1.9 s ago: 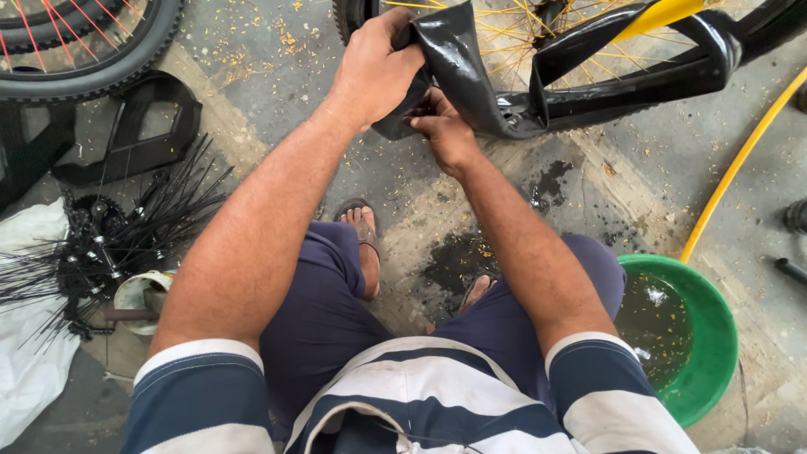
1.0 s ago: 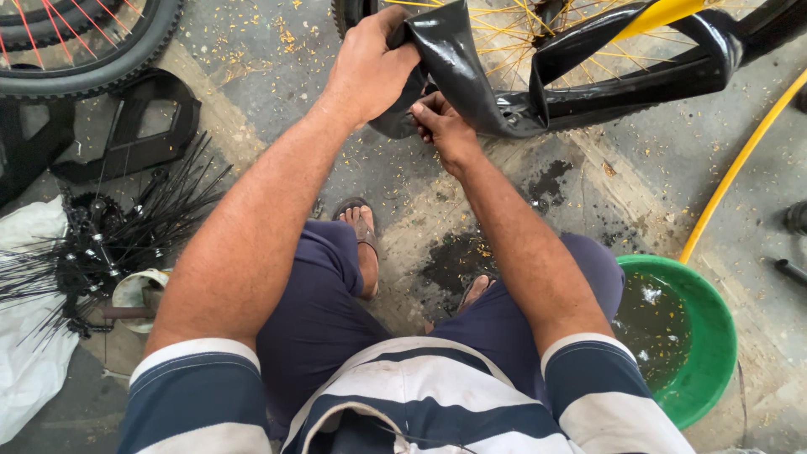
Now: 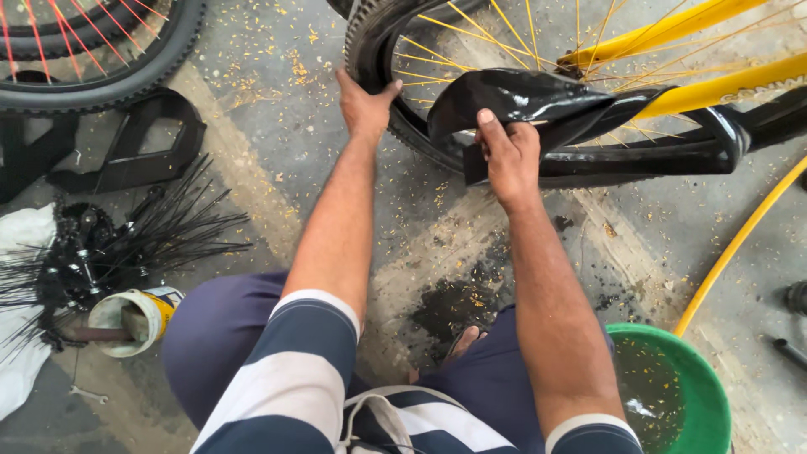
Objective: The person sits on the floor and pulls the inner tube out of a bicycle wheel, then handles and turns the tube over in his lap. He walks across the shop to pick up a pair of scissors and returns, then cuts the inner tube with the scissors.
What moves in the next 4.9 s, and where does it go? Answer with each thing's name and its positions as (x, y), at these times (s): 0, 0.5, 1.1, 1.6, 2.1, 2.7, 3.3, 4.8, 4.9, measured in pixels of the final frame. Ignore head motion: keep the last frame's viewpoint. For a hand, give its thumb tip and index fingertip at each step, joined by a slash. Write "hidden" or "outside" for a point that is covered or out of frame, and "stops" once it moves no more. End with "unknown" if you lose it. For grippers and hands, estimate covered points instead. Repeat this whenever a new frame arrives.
black inner tube: (517, 98) (454, 119) (474, 106) (474, 101) (441, 112) (425, 113) (436, 105) (409, 123) (404, 125)
bicycle wheel with yellow spokes: (561, 61) (533, 107) (539, 105) (521, 103) (520, 109) stops
left hand: (408, 73)/(336, 44) (372, 155)/(326, 117) (365, 119)/(328, 48) (345, 128)/(307, 57) (350, 143)/(313, 66) (348, 134)/(304, 64) (361, 126)/(307, 74) (353, 123)/(307, 68) (353, 125)/(309, 69)
right hand: (483, 112)/(478, 138) (393, 145)/(392, 150) (415, 120)/(420, 127) (415, 138)/(436, 135) (372, 134)/(371, 140) (364, 158)/(349, 138) (378, 118)/(379, 103) (358, 147)/(358, 141) (355, 148)/(364, 139)

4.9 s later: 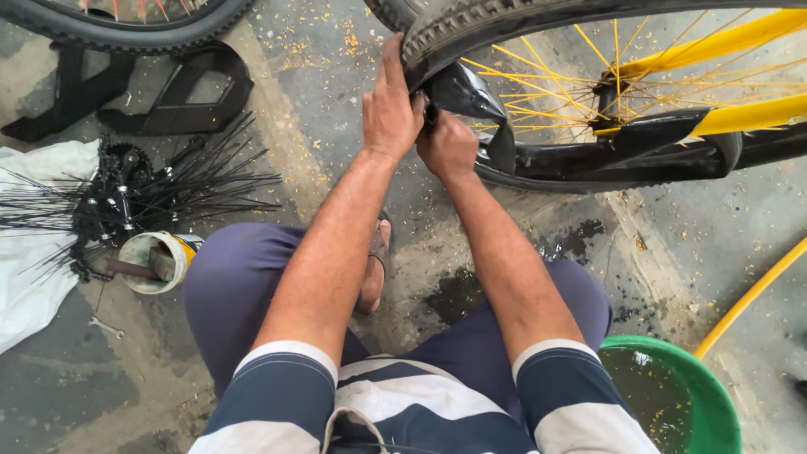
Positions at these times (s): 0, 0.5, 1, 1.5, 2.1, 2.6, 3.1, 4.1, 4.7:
black inner tube: (473, 98) (472, 96) (515, 55) (515, 56) (498, 62) (496, 66) (493, 67) (491, 68) (486, 72)
bicycle wheel with yellow spokes: (600, 96) (602, 96) (605, 95) (602, 94) (592, 95) (590, 95) (587, 97) stops
left hand: (423, 91)/(394, 22) (428, 85)/(395, 14) (430, 76)/(394, 18) (425, 76)/(391, 20) (408, 66)/(373, 16) (402, 64)/(369, 19) (404, 73)/(371, 14) (396, 66)/(365, 13) (394, 57)/(364, 17)
right hand: (419, 115)/(429, 108) (414, 114)/(430, 101) (458, 70)/(463, 70) (462, 63)/(489, 73) (432, 60)/(467, 74) (427, 63)/(457, 69) (427, 61)/(448, 55) (429, 73)/(429, 62) (423, 66)/(429, 55)

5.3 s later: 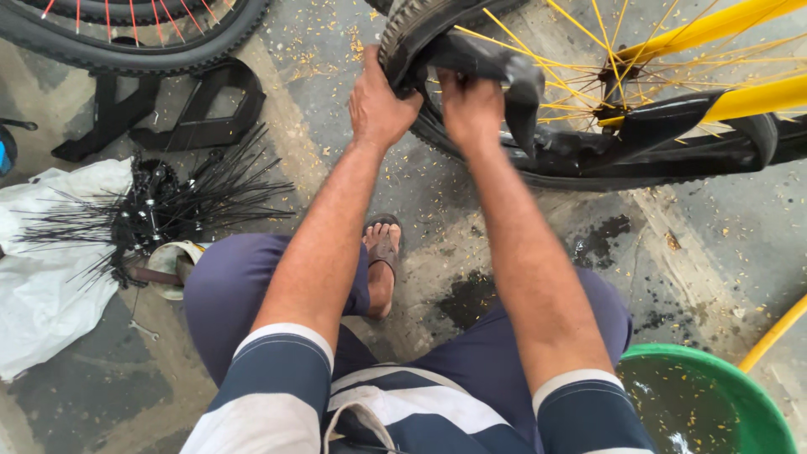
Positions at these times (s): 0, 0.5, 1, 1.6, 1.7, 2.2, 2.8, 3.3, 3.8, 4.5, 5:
black inner tube: (502, 66) (491, 92) (482, 98) (488, 96) (489, 95) (488, 95) (489, 96) (513, 90) (514, 107) (512, 104) (515, 100)
bicycle wheel with yellow spokes: (608, 83) (622, 88) (617, 85) (620, 85) (618, 86) (620, 88) (623, 85) (627, 86) stops
left hand: (420, 83)/(384, 35) (431, 75)/(400, 38) (434, 82)/(394, 31) (430, 81)/(393, 35) (428, 84)/(387, 30) (430, 73)/(387, 26) (430, 68)/(399, 22) (438, 88)/(416, 28) (440, 110)/(428, 47) stops
right hand: (438, 62)/(449, 56) (450, 65)/(459, 79) (433, 82)/(432, 46) (440, 58)/(434, 62) (439, 56)/(429, 54) (438, 52)/(432, 48) (449, 58)/(443, 57) (469, 80)/(464, 72) (462, 84)/(461, 85) (472, 83)/(462, 75) (472, 68)/(462, 66)

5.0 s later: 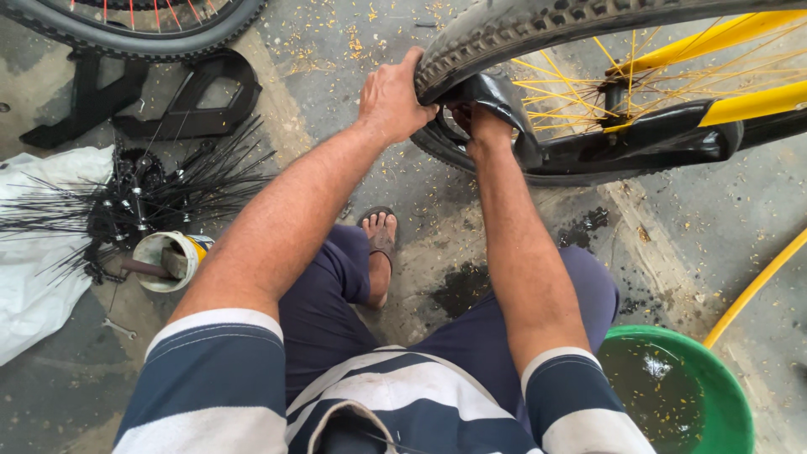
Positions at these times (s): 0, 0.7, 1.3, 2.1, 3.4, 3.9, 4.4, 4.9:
black inner tube: (507, 103) (505, 103) (492, 112) (479, 117) (486, 119) (464, 138) (455, 115) (502, 196)
bicycle wheel with yellow spokes: (610, 93) (609, 95) (611, 94) (610, 100) (608, 98) (597, 124) stops
left hand: (438, 107)/(427, 49) (435, 108)/(422, 44) (430, 112)/(408, 44) (419, 112)/(399, 61) (421, 110)/(401, 54) (388, 118)/(366, 65) (493, 162)/(488, 155) (423, 191)/(423, 188)
right hand: (468, 71)/(458, 69) (448, 75)/(439, 82) (442, 83)/(435, 89) (434, 86)/(420, 92) (435, 79)/(429, 79) (405, 138)/(410, 131) (429, 244)/(438, 239) (570, 189)/(544, 190)

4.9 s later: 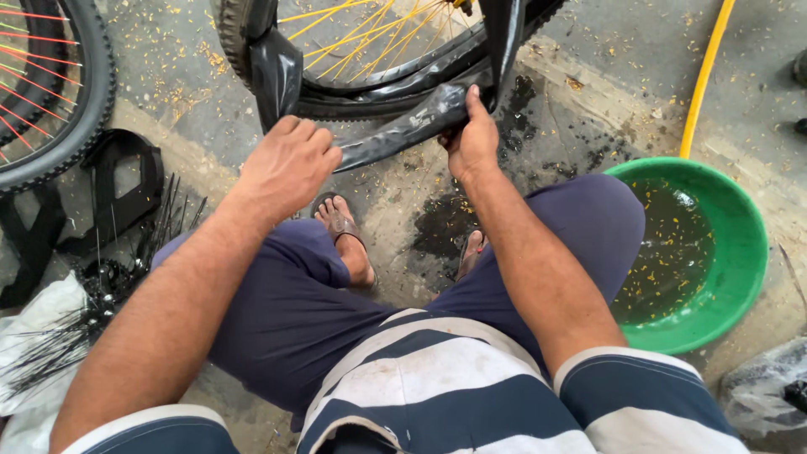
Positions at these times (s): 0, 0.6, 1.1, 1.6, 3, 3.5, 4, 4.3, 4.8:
black inner tube: (410, 126) (417, 102) (417, 102) (410, 110) (435, 82) (399, 111) (412, 131) (413, 138) (412, 137)
left hand: (328, 163)/(326, 161) (388, 144)/(371, 86) (403, 147)/(391, 97) (392, 113)/(402, 109) (396, 122)/(435, 76) (362, 144)/(373, 95) (376, 165)/(393, 121) (380, 172)/(404, 125) (377, 170)/(402, 124)
right hand: (475, 83)/(454, 98) (476, 68)/(446, 64) (459, 82)/(448, 70) (440, 95)/(441, 75) (518, 32)/(464, 42) (458, 82)/(421, 80) (472, 104)/(436, 107) (475, 110)/(439, 104) (476, 108)/(441, 102)

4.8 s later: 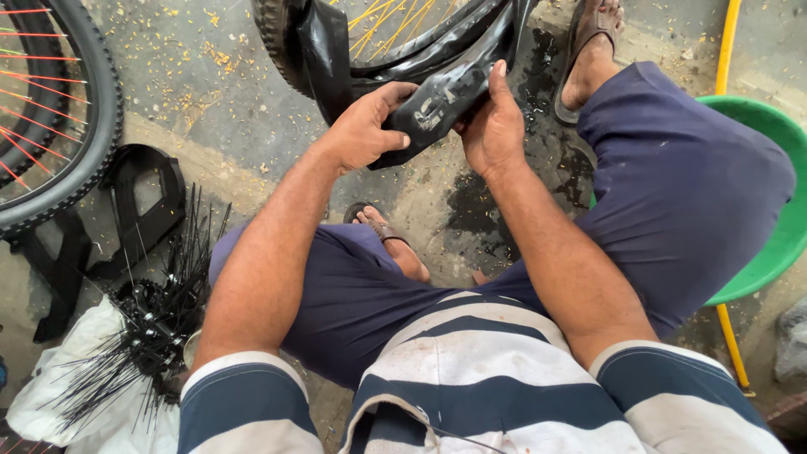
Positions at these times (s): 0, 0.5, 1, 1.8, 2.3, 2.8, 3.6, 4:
left hand: (405, 144)/(426, 92) (410, 147)/(424, 91) (418, 124)/(433, 96) (413, 114)/(432, 95) (411, 106)/(431, 96) (411, 98)/(428, 96) (418, 138)/(431, 101) (429, 142)/(424, 81)
right hand: (505, 63)/(464, 63) (475, 85)/(465, 80) (460, 105)/(459, 88) (463, 102)/(461, 85) (463, 103)/(461, 88) (468, 103)/(467, 85) (472, 102)/(471, 87) (476, 97)/(481, 88)

